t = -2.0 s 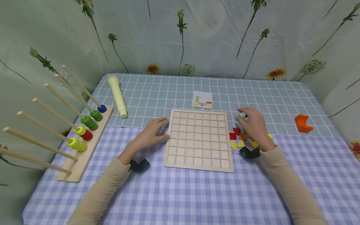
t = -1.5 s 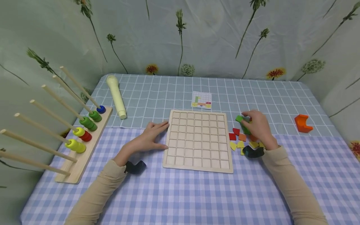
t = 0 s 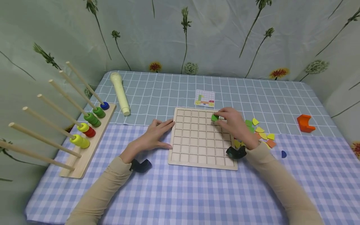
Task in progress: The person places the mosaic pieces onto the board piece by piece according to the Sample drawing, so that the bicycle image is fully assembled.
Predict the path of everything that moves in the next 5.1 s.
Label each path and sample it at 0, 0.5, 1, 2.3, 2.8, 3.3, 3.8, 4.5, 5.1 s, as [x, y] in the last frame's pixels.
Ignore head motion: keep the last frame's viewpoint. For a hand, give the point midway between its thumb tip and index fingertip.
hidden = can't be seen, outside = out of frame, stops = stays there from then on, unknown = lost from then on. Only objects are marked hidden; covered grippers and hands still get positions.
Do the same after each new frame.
green square tile: [214, 117] [200, 120] [191, 125] [187, 126] stops
green square tile: [250, 129] [250, 129] [250, 129] [250, 129] [250, 129] [250, 129] [250, 129] [248, 128] [230, 128]
right hand: [214, 118] [199, 121] [189, 126] [210, 125] [235, 127] [249, 127] [252, 129] [249, 129] [232, 130]

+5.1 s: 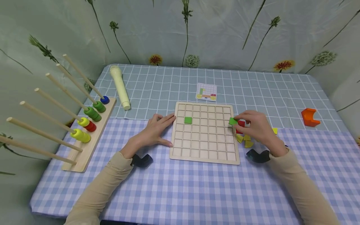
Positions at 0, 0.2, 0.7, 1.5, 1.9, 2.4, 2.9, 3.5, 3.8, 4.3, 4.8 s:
green square tile: [232, 122] [226, 121] [209, 123] [192, 127] [190, 127] stops
right hand: [234, 124] [226, 123] [209, 125] [192, 128] [190, 128] [186, 129] [190, 126] [222, 119] [235, 116] [249, 115] [251, 116]

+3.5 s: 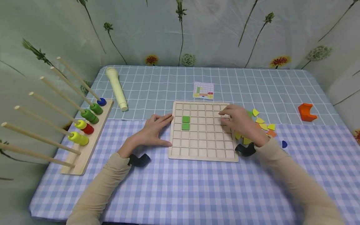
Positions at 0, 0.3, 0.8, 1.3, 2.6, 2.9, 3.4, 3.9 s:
green square tile: [250, 114] [249, 113] [248, 113] [248, 114] [221, 122] [210, 126] [195, 133] [188, 135]
right hand: [220, 117] [232, 114] [247, 112] [248, 113] [220, 123] [209, 127] [193, 134] [185, 135]

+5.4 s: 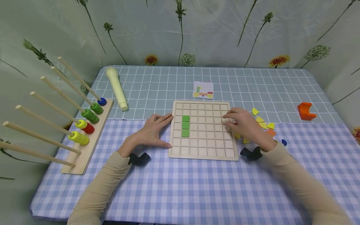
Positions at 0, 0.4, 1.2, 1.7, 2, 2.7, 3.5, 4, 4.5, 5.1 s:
yellow quarter-circle tile: [255, 111] [255, 111] [255, 112] [254, 113] [254, 113] [236, 114] [215, 116] [205, 117] [198, 118] [193, 118]
right hand: [224, 121] [247, 114] [255, 112] [255, 113] [254, 115] [236, 117] [214, 117] [204, 119] [199, 122] [192, 120]

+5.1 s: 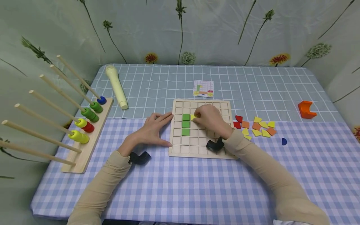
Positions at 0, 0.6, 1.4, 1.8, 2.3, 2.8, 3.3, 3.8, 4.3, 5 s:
yellow quarter-circle tile: [258, 119] [258, 119] hidden hidden [257, 119] [255, 119] [254, 118] [246, 120] [230, 128] [209, 138]
right hand: [192, 118] [200, 119] [232, 124] [245, 125] [257, 122] [257, 120] [253, 120] [245, 122] [228, 130] [206, 140]

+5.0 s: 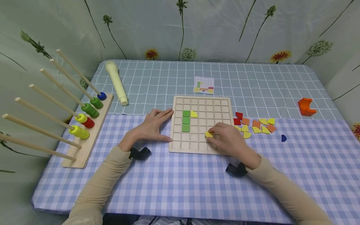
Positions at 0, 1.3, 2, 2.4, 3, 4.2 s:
yellow quarter-circle tile: [209, 134] [176, 143] stops
right hand: [206, 137] [174, 145] [180, 143] [200, 135] [232, 129] [246, 131]

